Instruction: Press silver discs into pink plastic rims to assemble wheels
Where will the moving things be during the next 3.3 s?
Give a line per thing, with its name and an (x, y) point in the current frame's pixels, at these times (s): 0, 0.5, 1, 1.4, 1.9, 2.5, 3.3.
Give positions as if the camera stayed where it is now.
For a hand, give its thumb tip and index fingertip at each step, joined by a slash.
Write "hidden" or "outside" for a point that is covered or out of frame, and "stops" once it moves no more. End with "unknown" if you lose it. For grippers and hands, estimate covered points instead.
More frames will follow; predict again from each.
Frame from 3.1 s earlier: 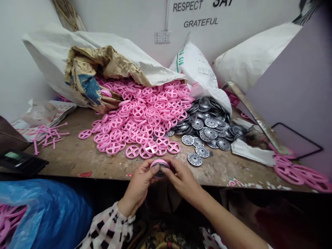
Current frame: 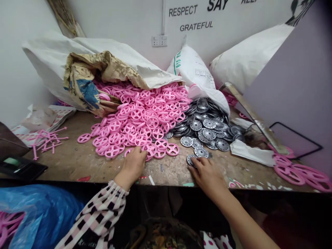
pink plastic wheel rim: (149, 149) (159, 172) (162, 170) (158, 165) (160, 175) (160, 182) hidden
silver disc: (192, 160) (182, 164) (174, 167) (159, 168) (160, 179) (159, 187) hidden
pink plastic wheel rim: (144, 154) (144, 154) (144, 154) (144, 154) (144, 154) (144, 154) (149, 165)
left hand: (144, 156)/(145, 156) (155, 177)/(155, 175) (164, 178)/(160, 162) (161, 175)/(160, 167) (161, 176)/(162, 170) (160, 181)/(163, 179) (149, 169)/(148, 167)
right hand: (190, 165)/(191, 159) (181, 168)/(179, 161) (173, 163)/(174, 162) (164, 168)/(163, 166) (161, 173)/(159, 171) (161, 178)/(159, 178) (200, 151)/(204, 145)

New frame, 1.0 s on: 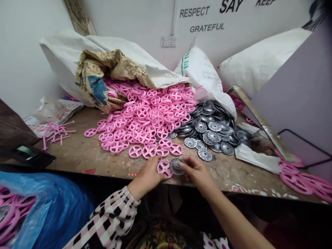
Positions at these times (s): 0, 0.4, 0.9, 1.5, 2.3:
pink plastic wheel rim: (164, 169) (162, 163) (164, 172) (163, 180) hidden
silver disc: (177, 166) (163, 166) (164, 176) (163, 183) hidden
pink plastic wheel rim: (149, 151) (149, 151) (149, 151) (149, 151) (153, 162)
left hand: (167, 177)/(163, 160) (164, 172)/(163, 165) (165, 174)/(166, 168) (164, 178)/(166, 177) (152, 166)/(151, 164)
right hand: (177, 162)/(177, 162) (167, 166)/(167, 165) (165, 171)/(163, 169) (164, 175)/(162, 176) (203, 152)/(207, 147)

